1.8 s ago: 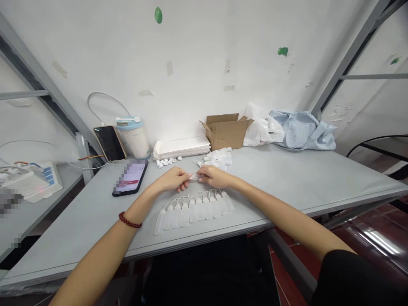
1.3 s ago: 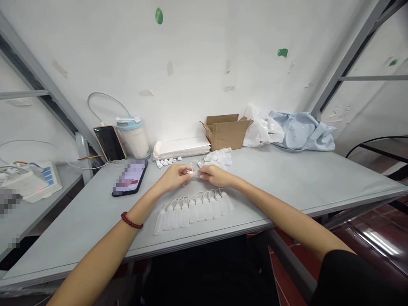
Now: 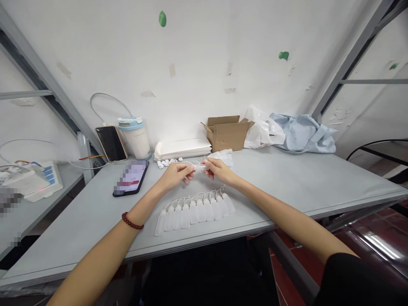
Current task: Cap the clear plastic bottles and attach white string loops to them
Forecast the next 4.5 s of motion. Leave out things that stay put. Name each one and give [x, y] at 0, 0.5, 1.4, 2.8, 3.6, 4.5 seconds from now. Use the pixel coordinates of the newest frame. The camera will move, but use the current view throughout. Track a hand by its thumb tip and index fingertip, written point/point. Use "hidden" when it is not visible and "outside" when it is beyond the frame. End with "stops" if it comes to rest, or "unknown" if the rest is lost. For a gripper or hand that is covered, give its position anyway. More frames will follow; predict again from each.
clear plastic dropper bottle: [200, 168] [200, 168] [199, 167] [199, 170] [207, 165] [211, 164]
left hand: [197, 167]/[195, 176] [197, 169]/[197, 173] [198, 169]/[196, 172] [198, 167]/[197, 174] [186, 167]/[185, 170] [165, 167]/[166, 161]
right hand: [203, 160]/[201, 166] [204, 159]/[202, 166] [203, 163]/[205, 171] [199, 165]/[208, 176] [204, 167]/[204, 163] [211, 169]/[209, 168]

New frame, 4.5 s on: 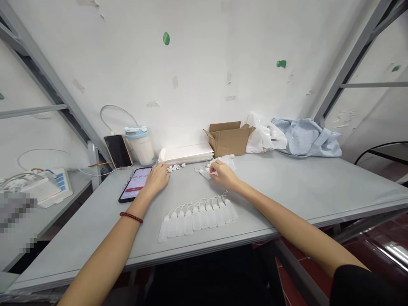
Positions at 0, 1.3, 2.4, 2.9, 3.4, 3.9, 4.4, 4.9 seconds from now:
clear plastic dropper bottle: [231, 210] [238, 213] [206, 183] [204, 185] [203, 182] [201, 183] [201, 180] [203, 180]
small white bottle cap: hidden [184, 176] [194, 176] stops
left hand: [168, 174]/[169, 168] [185, 177]/[185, 179] [197, 176]/[197, 179] [197, 179]/[195, 184] [197, 178]/[195, 183] [198, 182]/[198, 183] [198, 179]/[200, 177] [198, 177]/[196, 181]
right hand: [213, 174]/[211, 174] [229, 212]/[241, 208] [201, 184]/[202, 183] [201, 186]/[205, 188] [203, 184]/[201, 183] [204, 187]/[201, 185] [203, 180]/[197, 174] [203, 177]/[199, 173]

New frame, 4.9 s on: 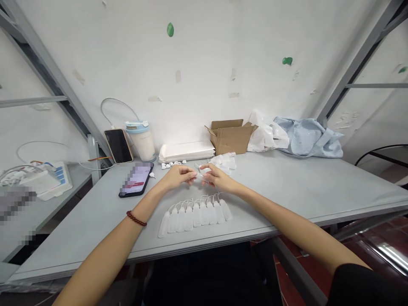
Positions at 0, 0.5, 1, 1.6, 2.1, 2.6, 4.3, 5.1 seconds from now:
clear plastic dropper bottle: [203, 177] [202, 172] [202, 172] [203, 170] [203, 171] [204, 171] [212, 165] hidden
right hand: [204, 174]/[199, 170] [203, 173]/[201, 170] [203, 173]/[200, 170] [204, 170]/[200, 171] [205, 170]/[202, 174] [204, 170]/[202, 172] [211, 166]/[207, 162] [222, 208]/[238, 207]

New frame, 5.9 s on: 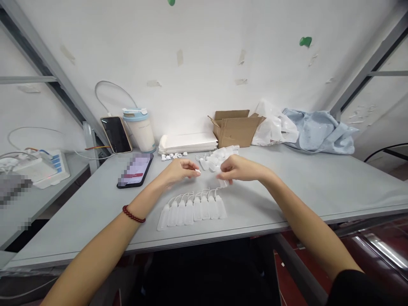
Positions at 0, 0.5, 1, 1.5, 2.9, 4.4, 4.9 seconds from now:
clear plastic dropper bottle: [223, 181] [205, 173] [204, 172] [203, 170] [203, 170] [206, 165] [205, 165]
small white bottle cap: [198, 172] [199, 167] [200, 166] [199, 166] [199, 160] stops
left hand: [201, 175]/[200, 171] [202, 168]/[201, 168] [200, 166]/[204, 167] [200, 169]/[203, 165] [201, 161]/[195, 160] [202, 164]/[195, 161] [200, 161]/[196, 159]
right hand: [218, 177]/[230, 183] [203, 175]/[207, 179] [202, 174]/[205, 177] [202, 175]/[203, 176] [203, 166]/[200, 173] [201, 171]/[203, 163] [202, 168]/[203, 163]

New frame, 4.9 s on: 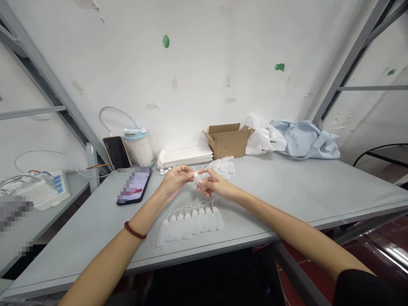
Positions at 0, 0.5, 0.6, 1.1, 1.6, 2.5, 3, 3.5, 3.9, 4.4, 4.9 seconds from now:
clear plastic dropper bottle: [201, 178] [202, 178] [202, 178] [200, 178] [201, 177] [201, 179] [201, 178] [207, 170] [202, 176] [201, 176] [206, 170]
left hand: [196, 174]/[192, 172] [200, 175]/[197, 184] [200, 176]/[197, 184] [196, 175]/[191, 185] [199, 175]/[198, 186] [200, 181]/[194, 192] [196, 181]/[195, 189] [180, 173]/[183, 170] [195, 172]/[197, 175] [197, 175]/[197, 183] [189, 168]/[192, 173]
right hand: [198, 181]/[199, 175] [197, 183]/[200, 177] [197, 184]/[200, 178] [201, 180]/[203, 181] [202, 174]/[209, 182] [202, 176]/[208, 184] [200, 175]/[210, 182] [208, 165]/[208, 171] [204, 170]/[207, 179] [198, 180]/[200, 176] [203, 166]/[210, 179]

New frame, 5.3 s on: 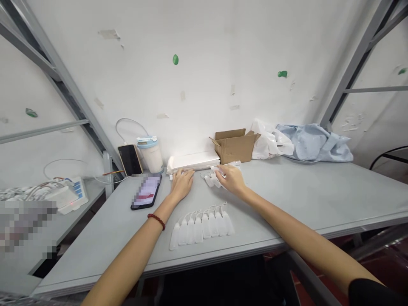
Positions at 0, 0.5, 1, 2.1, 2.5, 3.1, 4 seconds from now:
clear plastic dropper bottle: [228, 224] [228, 224] [228, 224] [231, 218] [220, 193] [211, 192] [209, 190]
small white bottle cap: hidden hidden hidden [198, 180] [196, 187] [202, 188] [204, 187]
left hand: [192, 178]/[196, 173] [190, 178]/[193, 173] [189, 179]/[194, 172] [197, 185]/[204, 178] [199, 188]/[199, 189] [205, 192]/[203, 189] [207, 189]/[209, 190]
right hand: [216, 172]/[216, 170] [217, 172]/[217, 170] [220, 174]/[218, 173] [228, 216]/[242, 219] [215, 194]/[222, 197] [208, 193]/[209, 194] [209, 194]/[205, 189]

